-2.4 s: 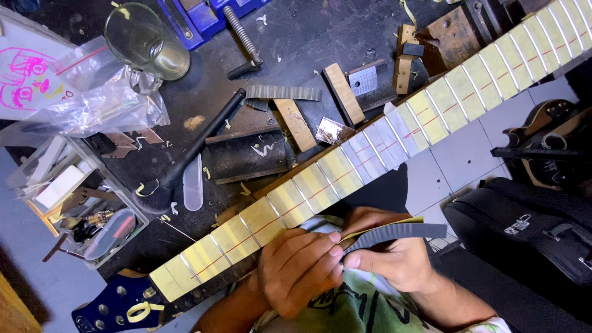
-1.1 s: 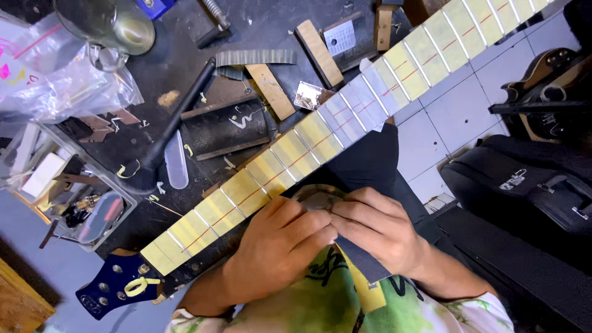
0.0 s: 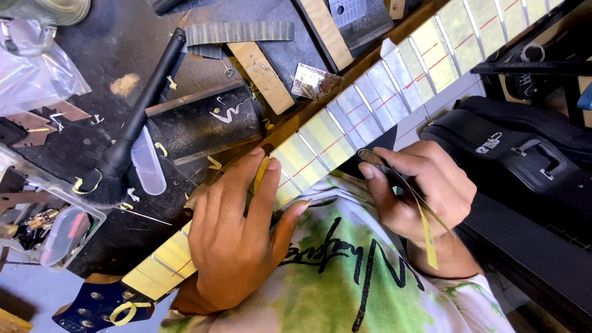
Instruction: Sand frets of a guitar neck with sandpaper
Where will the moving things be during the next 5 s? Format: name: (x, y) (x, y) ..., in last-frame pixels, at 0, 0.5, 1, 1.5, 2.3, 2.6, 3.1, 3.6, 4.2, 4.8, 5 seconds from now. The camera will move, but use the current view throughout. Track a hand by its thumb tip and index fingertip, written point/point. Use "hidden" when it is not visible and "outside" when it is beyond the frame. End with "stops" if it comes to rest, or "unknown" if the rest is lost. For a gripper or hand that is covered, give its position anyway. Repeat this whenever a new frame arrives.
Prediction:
folded grey and yellow sandpaper strip around a small block: (398, 185) (391, 183) (340, 146) (389, 195) (392, 199) (322, 135) (372, 181) (387, 191) (384, 186) (384, 192) (312, 140)
right hand: (365, 160)/(377, 151) (356, 163)/(372, 151) (319, 109)/(332, 107) (358, 161)/(370, 153) (361, 164)/(371, 156) (324, 116)/(326, 97) (348, 143)/(356, 126) (366, 158)/(373, 149) (357, 157)/(365, 140) (358, 156)/(369, 146) (319, 142)/(329, 96)

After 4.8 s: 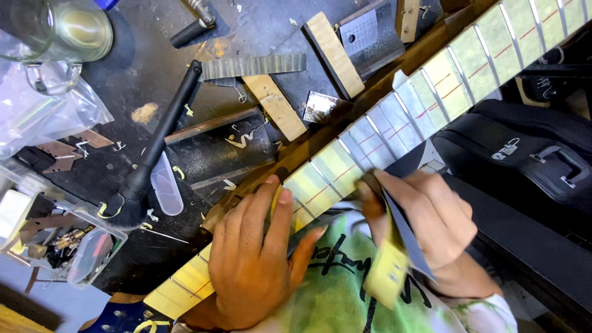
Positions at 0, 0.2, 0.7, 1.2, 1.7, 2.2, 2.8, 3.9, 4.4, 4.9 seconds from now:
folded grey and yellow sandpaper strip around a small block: (392, 220) (319, 171) (367, 209) (390, 219) (399, 222) (369, 227) (410, 220) (398, 220) (401, 214) (420, 209)
left hand: (320, 229)/(287, 194) (318, 233)/(283, 201) (319, 230)/(288, 193) (318, 228)/(285, 192) (320, 226)/(286, 191) (314, 228)/(283, 188) (317, 225)/(289, 187) (318, 213)/(292, 178) (318, 221)/(291, 181) (318, 218)/(302, 183)
right hand: (366, 183)/(377, 173) (326, 177)/(337, 125) (350, 177)/(361, 148) (362, 182)/(376, 170) (371, 187)/(381, 180) (367, 223)/(367, 163) (391, 208)/(393, 203) (365, 211)/(369, 206) (368, 208)/(372, 201) (387, 205)/(389, 196)

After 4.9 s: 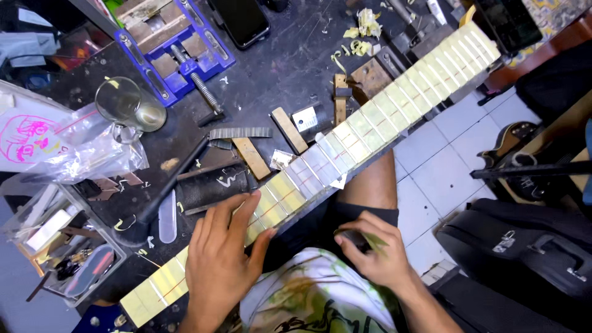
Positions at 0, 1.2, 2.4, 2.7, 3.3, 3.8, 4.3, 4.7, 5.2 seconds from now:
folded grey and yellow sandpaper strip around a small block: (363, 240) (346, 248) (344, 270) (336, 284) (372, 316) (362, 315) (357, 294) (348, 287) (347, 277)
left hand: (270, 226)/(258, 195) (267, 233)/(268, 204) (270, 229)/(268, 205) (266, 251)/(258, 232) (336, 327)/(333, 294) (335, 324)/(330, 302) (325, 308)/(323, 289) (316, 293)/(315, 281) (316, 286)/(314, 277)
right hand: (335, 236)/(338, 230) (319, 243)/(321, 235) (321, 264)/(322, 260) (308, 282)/(310, 274) (346, 326)/(346, 307) (335, 326)/(335, 307) (329, 306)/(327, 287) (328, 296)/(322, 273) (325, 284)/(317, 267)

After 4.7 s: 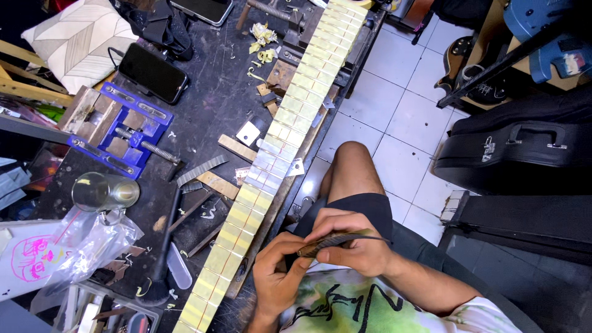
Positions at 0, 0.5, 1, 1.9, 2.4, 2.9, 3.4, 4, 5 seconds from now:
folded grey and yellow sandpaper strip around a small block: (331, 241) (327, 234) (292, 239) (288, 236) (287, 234) (287, 234) (288, 234) (289, 233) (319, 221)
left hand: (307, 258)/(307, 251) (303, 252)/(304, 248) (276, 259)/(277, 254) (271, 257)/(273, 254) (272, 256)/(273, 254) (270, 257)/(272, 254) (270, 257)/(272, 254) (272, 256)/(274, 252) (296, 235)/(298, 235)
right hand: (317, 255)/(307, 241) (311, 247)/(301, 238) (323, 237)/(318, 241) outside outside outside outside (356, 297)/(351, 303) (334, 217)/(326, 190)

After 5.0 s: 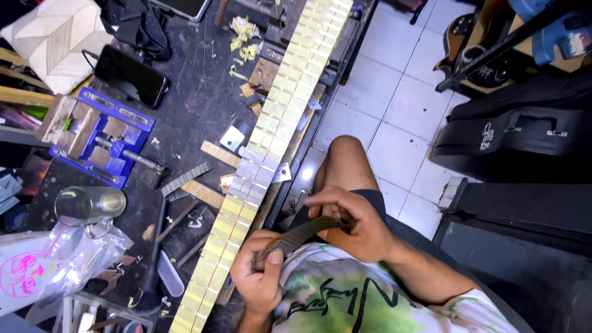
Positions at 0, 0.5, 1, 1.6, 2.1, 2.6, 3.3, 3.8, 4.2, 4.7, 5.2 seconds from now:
folded grey and yellow sandpaper strip around a small block: (301, 234) (301, 241) (304, 245) (303, 252) stops
left hand: (278, 250)/(281, 248) (279, 249)/(284, 250) (278, 256)/(285, 257) (278, 264)/(284, 260) (284, 267)/(287, 261) (286, 267)/(285, 260) (286, 263)/(283, 259) (286, 267)/(280, 259) (289, 270)/(281, 262) (292, 266)/(283, 263) (285, 268)/(281, 262)
right hand: (317, 229)/(307, 203) (304, 251)/(288, 229) (304, 257)/(279, 239) (297, 262)/(286, 250) (297, 258)/(288, 252) (295, 255)/(290, 249) (297, 259)/(288, 251) (300, 261)/(287, 253) (300, 263)/(288, 254) (301, 263)/(289, 256) (296, 257)/(288, 253)

